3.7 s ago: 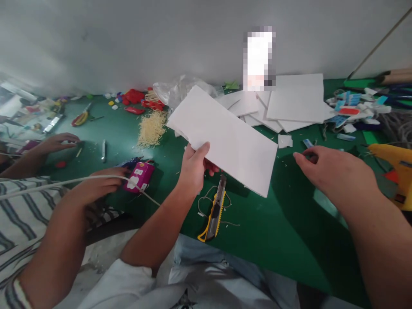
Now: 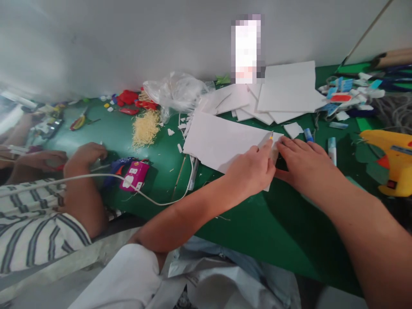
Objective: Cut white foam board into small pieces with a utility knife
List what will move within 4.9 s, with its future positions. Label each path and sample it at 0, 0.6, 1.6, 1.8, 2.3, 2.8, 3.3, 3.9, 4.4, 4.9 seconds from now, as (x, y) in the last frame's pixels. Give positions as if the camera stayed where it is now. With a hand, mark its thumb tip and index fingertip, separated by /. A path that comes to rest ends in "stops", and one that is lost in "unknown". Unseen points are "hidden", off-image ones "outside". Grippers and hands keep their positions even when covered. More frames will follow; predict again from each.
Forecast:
yellow utility knife: (269, 144) (268, 144) (268, 147) (270, 142) hidden hidden hidden (272, 149) (267, 156) (261, 170)
left hand: (267, 160)/(267, 140) (265, 163)/(265, 141) (266, 165)/(271, 138) (266, 163)/(271, 136) (273, 164)/(270, 134) (269, 163)/(272, 135) (273, 163)/(272, 137) (270, 174)/(269, 145) (262, 184)/(265, 151) (253, 203)/(259, 166)
right hand: (268, 164)/(272, 147) (268, 168)/(270, 146) (264, 173)/(272, 145) (264, 175)/(272, 145) (260, 178)/(271, 140) (260, 177)/(269, 139) (260, 174)/(269, 141) (259, 171)/(269, 142) (261, 175)/(270, 143) (258, 177)/(270, 144)

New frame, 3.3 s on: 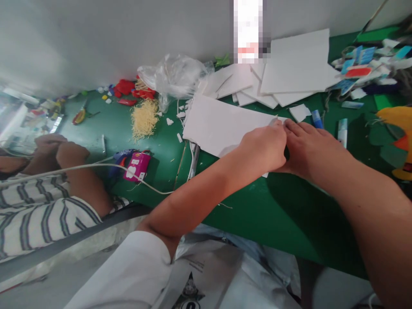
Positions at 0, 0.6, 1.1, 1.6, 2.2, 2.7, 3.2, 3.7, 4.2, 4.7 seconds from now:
yellow utility knife: hidden (275, 133) (270, 141) (263, 157) (255, 176) (250, 184) (247, 184) (228, 209) stops
left hand: (276, 149)/(276, 121) (272, 161)/(272, 130) (265, 171)/(268, 137) (254, 190)/(261, 153) (240, 221)/(252, 178) (233, 231)/(247, 186) (236, 222)/(245, 186) (206, 160)/(209, 151) (203, 161)/(206, 153) (217, 133)/(213, 140)
right hand: (262, 161)/(273, 127) (262, 159)/(273, 127) (263, 162)/(274, 129) (260, 165)/(274, 130) (262, 163)/(275, 130) (265, 162)/(275, 129) (274, 132)/(282, 121) (305, 118)/(286, 113) (310, 118)/(292, 112) (299, 123)/(296, 118)

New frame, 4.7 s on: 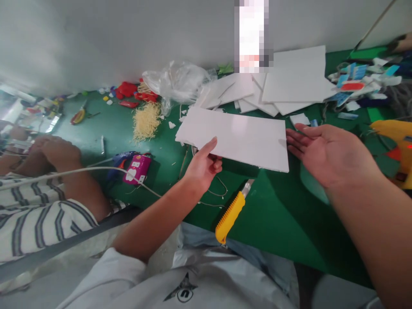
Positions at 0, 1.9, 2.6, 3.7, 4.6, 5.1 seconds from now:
large white foam board: (234, 138) (242, 121) (255, 124) (232, 122) (231, 113) (251, 125)
left hand: (220, 139)/(216, 146) (214, 137)/(209, 138) (222, 140)/(221, 140) (243, 158)/(238, 132) (245, 155)/(238, 155) (230, 228)/(223, 214)

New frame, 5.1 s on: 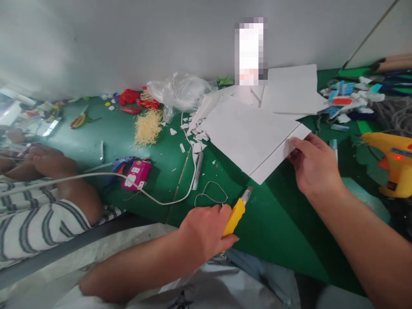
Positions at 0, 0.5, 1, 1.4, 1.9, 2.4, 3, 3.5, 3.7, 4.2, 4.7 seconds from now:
large white foam board: (251, 136) (248, 138) (245, 133) (245, 133) (245, 133) (245, 133) (240, 138) (243, 138) (243, 138) (242, 139) (238, 142)
yellow utility knife: (236, 215) (222, 200) (268, 155) (279, 150) (282, 151) (279, 152) (270, 154) (280, 154) (281, 152) (279, 152) (276, 154)
left hand: (229, 237)/(223, 222) (210, 210)/(214, 197) (259, 165)/(266, 146) (263, 167)/(273, 146) (265, 171)/(275, 147) (264, 172)/(273, 149) (259, 167)/(266, 144) (261, 173)/(272, 146) (259, 174)/(271, 147) (257, 174)/(275, 149) (260, 175)/(271, 151)
right hand: (288, 140)/(292, 134) (283, 143)/(307, 121) (266, 168)/(289, 146) (262, 172)/(282, 149) (265, 174)/(281, 154) (274, 169)/(284, 149) (282, 149)/(289, 126) (283, 154)/(282, 133) (282, 154)/(280, 134) (282, 154)/(279, 136) (276, 151)/(278, 138)

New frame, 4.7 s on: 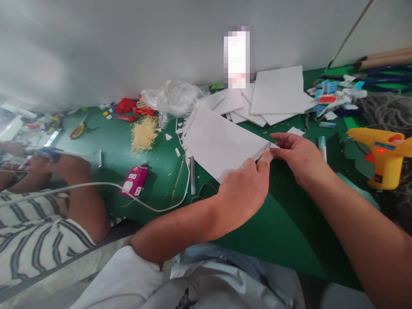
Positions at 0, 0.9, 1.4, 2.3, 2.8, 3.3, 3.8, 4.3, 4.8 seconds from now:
large white foam board: (225, 143) (227, 145) (228, 145) (229, 147) (238, 141) (237, 141) (240, 135) (219, 110) (217, 114)
yellow utility knife: (264, 153) (258, 164) (252, 172) (240, 186) (223, 205) (219, 211) (211, 215) stops
left hand: (252, 175)/(263, 151) (246, 187)/(257, 160) (238, 195)/(252, 169) (217, 214)/(239, 186) (204, 225)/(225, 199) (221, 211)/(219, 193) (220, 143)/(218, 151) (219, 143)/(217, 143) (214, 142)/(211, 141)
right hand: (267, 150)/(269, 137) (267, 148)/(271, 137) (269, 148)/(269, 140) (269, 147)/(270, 140) (277, 143)/(281, 134) (281, 135)/(288, 125) (288, 129)/(293, 114) (273, 140)/(275, 139) (270, 142)/(271, 143)

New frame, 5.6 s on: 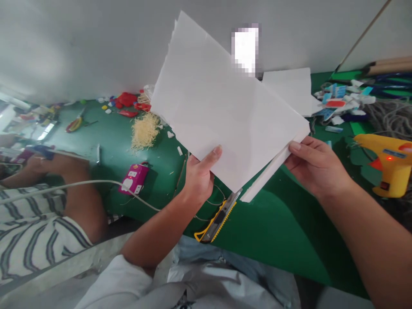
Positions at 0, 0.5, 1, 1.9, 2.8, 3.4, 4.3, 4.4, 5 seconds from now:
large white foam board: (224, 107) (220, 106) (205, 99) (358, 93) (344, 95) stops
yellow utility knife: (218, 219) (218, 219) (218, 219) (218, 219) (208, 181) (210, 157) (219, 165) stops
narrow white foam strip: (272, 168) (270, 175) (271, 166) (268, 167) (266, 164) (256, 172) stops
left hand: (223, 145)/(218, 137) (220, 144)/(216, 138) (212, 134)/(207, 129) (330, 79)/(303, 95) (202, 192)/(200, 189) (210, 166)/(212, 157) (216, 172)/(222, 162) (217, 173)/(222, 162) (219, 175)/(225, 159)
right hand: (286, 144)/(280, 143) (286, 144)/(281, 146) (272, 147)/(274, 147) (267, 149)/(268, 145) (269, 151)/(276, 138) (260, 173)/(253, 166) (257, 173)/(258, 173) (255, 174)/(259, 172) (256, 171)/(259, 163)

